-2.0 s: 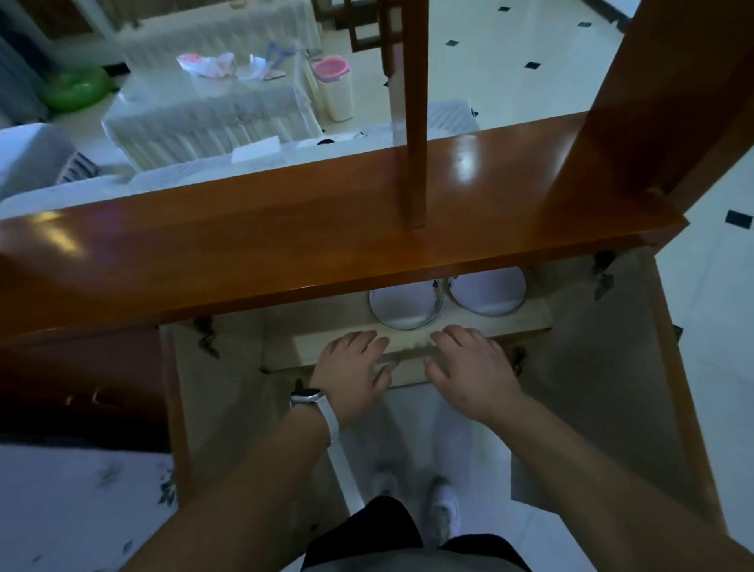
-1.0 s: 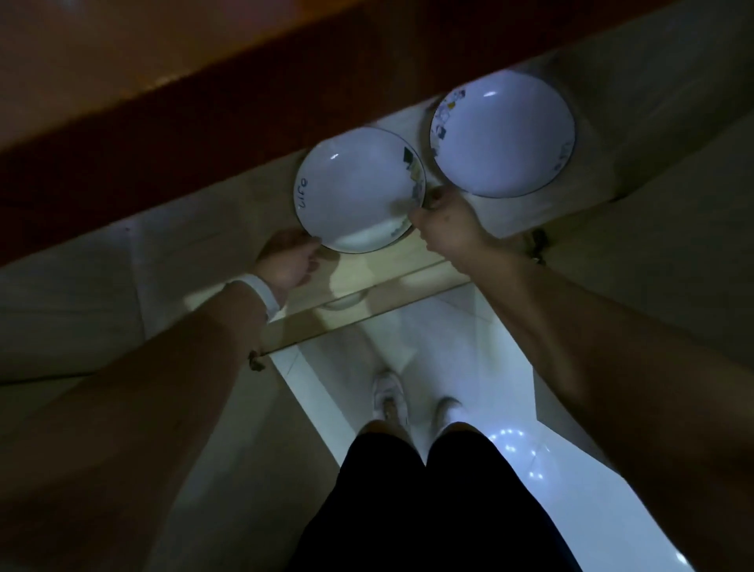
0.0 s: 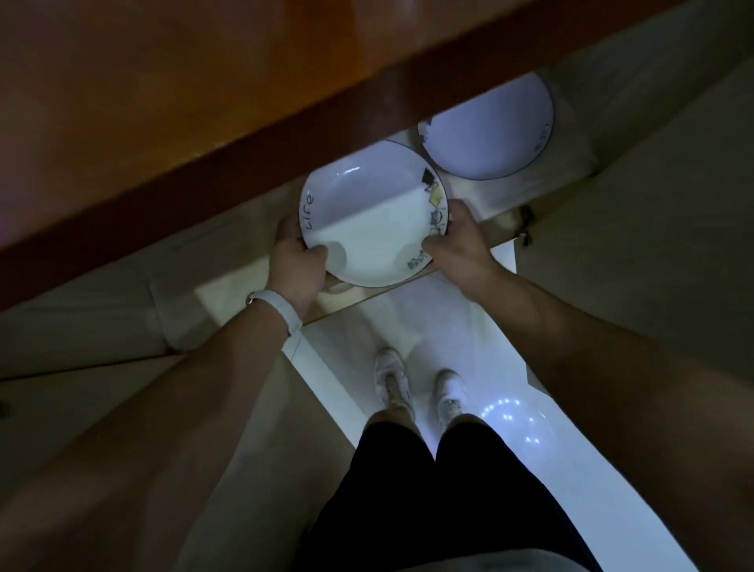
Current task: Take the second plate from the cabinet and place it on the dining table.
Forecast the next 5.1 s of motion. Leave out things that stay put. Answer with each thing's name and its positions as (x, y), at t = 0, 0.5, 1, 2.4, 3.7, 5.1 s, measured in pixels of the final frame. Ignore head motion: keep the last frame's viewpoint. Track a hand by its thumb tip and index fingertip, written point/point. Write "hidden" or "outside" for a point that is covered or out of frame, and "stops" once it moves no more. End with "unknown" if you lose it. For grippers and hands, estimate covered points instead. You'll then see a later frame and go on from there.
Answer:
white plate with cartoon cats: (373, 213) (413, 296) hidden hidden hidden hidden
left hand: (321, 253)/(317, 224) (332, 330)/(316, 280) (485, 423)/(476, 322) unknown
right hand: (431, 246)/(429, 215) (489, 322)/(490, 271) outside unknown

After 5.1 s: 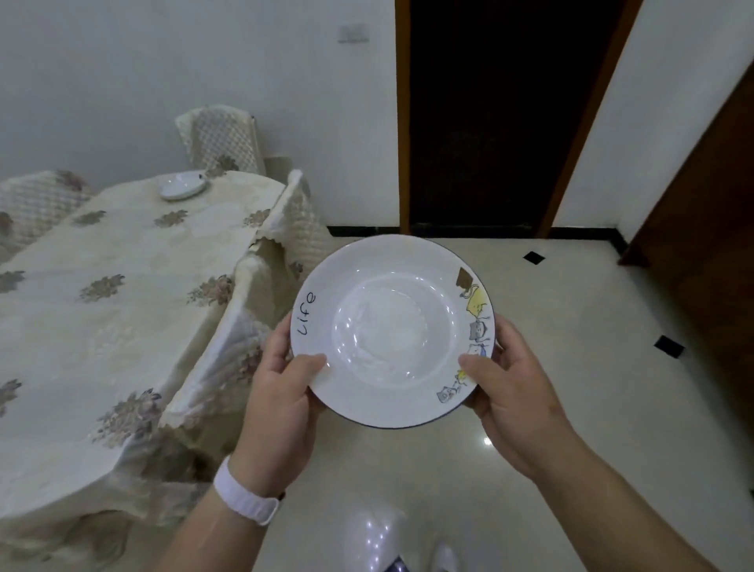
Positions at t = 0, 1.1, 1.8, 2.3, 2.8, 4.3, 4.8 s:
white plate with cartoon cats: (392, 331) (351, 148) (327, 122) (313, 113) (271, 130) (212, 211) (213, 217)
left hand: (322, 360)/(316, 306) (317, 160)/(315, 134) (306, 132)/(296, 116) (297, 123)/(284, 109) (259, 144)/(244, 133) (214, 227)/(195, 219) (214, 231)/(197, 224)
right hand: (459, 363)/(456, 313) (384, 165)/(383, 143) (355, 129)/(347, 113) (337, 119)/(328, 104) (296, 131)/(284, 119) (231, 203)/(218, 203) (231, 209)/(220, 208)

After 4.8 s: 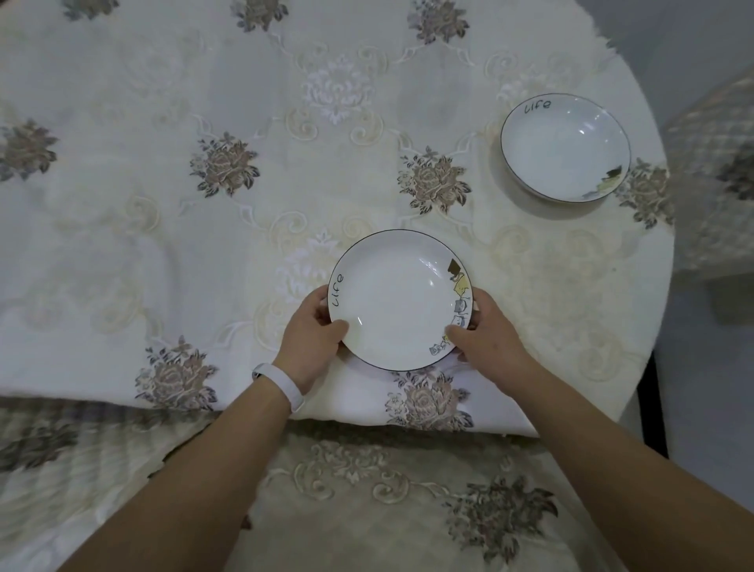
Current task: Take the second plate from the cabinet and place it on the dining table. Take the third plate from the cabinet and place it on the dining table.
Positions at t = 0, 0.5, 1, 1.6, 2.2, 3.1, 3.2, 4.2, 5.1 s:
left hand: (344, 326)/(345, 288) (315, 348)/(311, 309) (256, 442)/(259, 384) outside outside unknown
right hand: (449, 327)/(454, 293) (468, 332)/(478, 304) (413, 420)/(421, 364) outside/(397, 512) outside unknown

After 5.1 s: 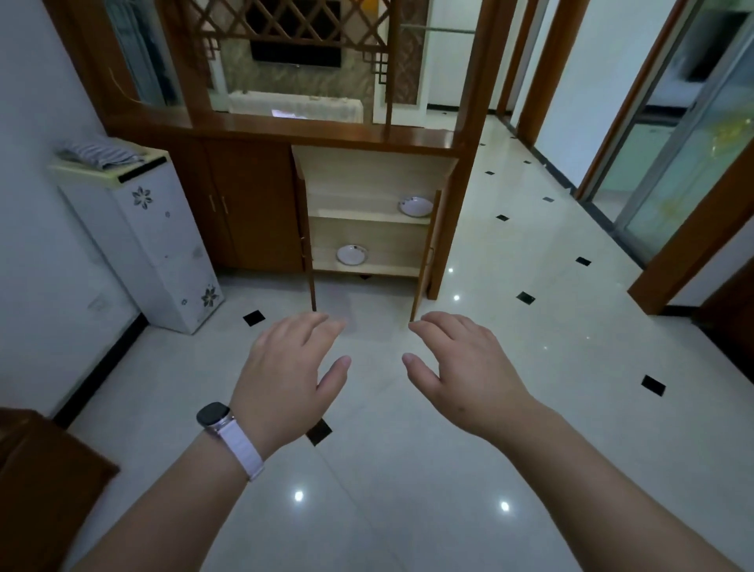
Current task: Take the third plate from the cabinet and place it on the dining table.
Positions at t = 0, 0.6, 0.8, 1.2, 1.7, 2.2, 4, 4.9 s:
left hand: (341, 357)/(336, 330) (313, 276)/(312, 258) (321, 244)/(318, 229) (357, 198)/(354, 187) (344, 175)/(342, 170) (333, 151)/(334, 150) (388, 182)/(390, 185) (400, 206)/(401, 206)
right hand: (406, 353)/(409, 323) (351, 274)/(358, 259) (353, 241)/(356, 229) (388, 192)/(389, 189) (377, 173)/(382, 175) (359, 147)/(368, 151) (406, 184)/(412, 192) (421, 209)/(423, 212)

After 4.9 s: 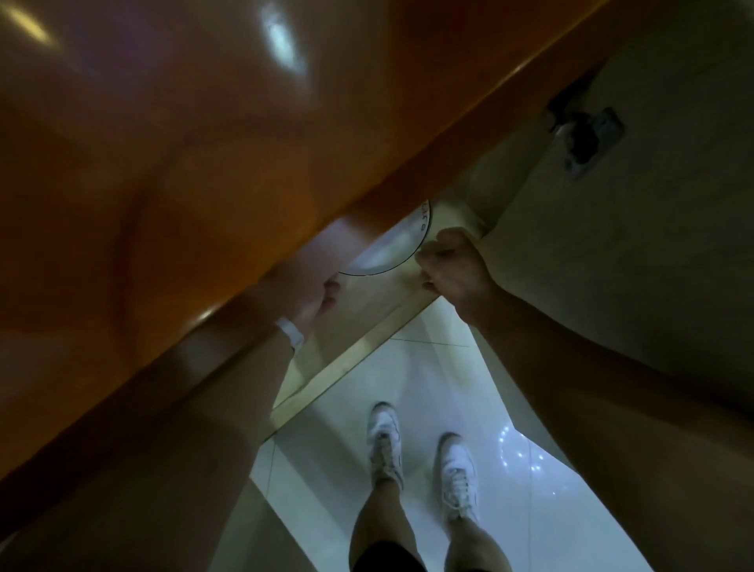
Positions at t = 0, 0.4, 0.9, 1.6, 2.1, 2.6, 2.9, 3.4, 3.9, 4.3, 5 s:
white plate with cartoon cats: (383, 239) (374, 223) (387, 247) (451, 377) outside hidden hidden hidden hidden hidden hidden
left hand: (330, 271)/(336, 267) (335, 265)/(338, 255) (350, 293)/(343, 270) (383, 429)/(365, 398) outside/(369, 516) unknown
right hand: (418, 257)/(425, 251) (403, 249)/(407, 242) (423, 284)/(432, 257) (523, 450)/(529, 378) outside unknown

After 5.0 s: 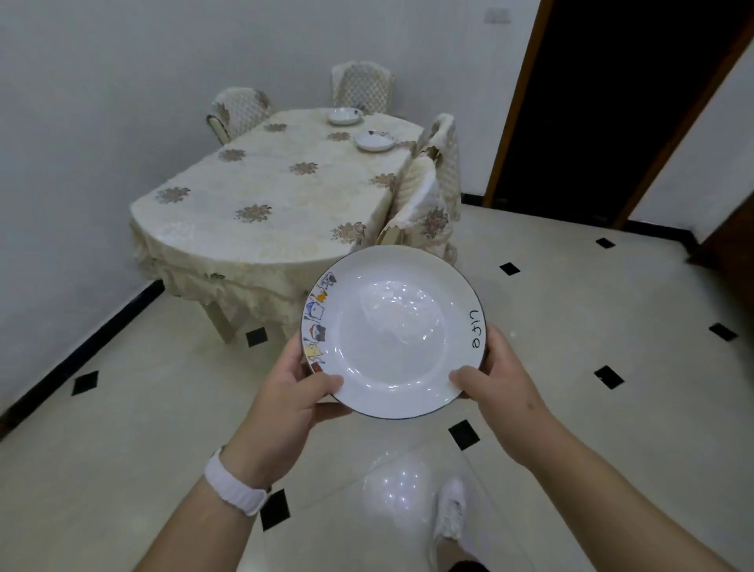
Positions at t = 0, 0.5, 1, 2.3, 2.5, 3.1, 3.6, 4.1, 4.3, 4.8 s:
white plate with cartoon cats: (394, 331) (481, 230) (503, 182) (367, 136) (359, 143) (349, 157) (342, 177) (339, 188) (338, 189) (341, 179)
left hand: (340, 387)/(344, 331) (450, 260)/(444, 230) (474, 207)/(471, 180) (354, 157)/(345, 137) (350, 163)/(340, 145) (352, 171)/(337, 161) (348, 190)/(332, 182) (344, 201)/(328, 196) (344, 203)/(328, 198) (336, 192)/(331, 192)
right hand: (456, 377)/(448, 326) (526, 255)/(516, 229) (544, 201)/(535, 178) (395, 145)/(388, 125) (388, 150)/(377, 132) (373, 159)/(361, 153) (363, 174)/(351, 172) (358, 183)/(346, 179) (358, 183)/(346, 179) (358, 166)/(351, 166)

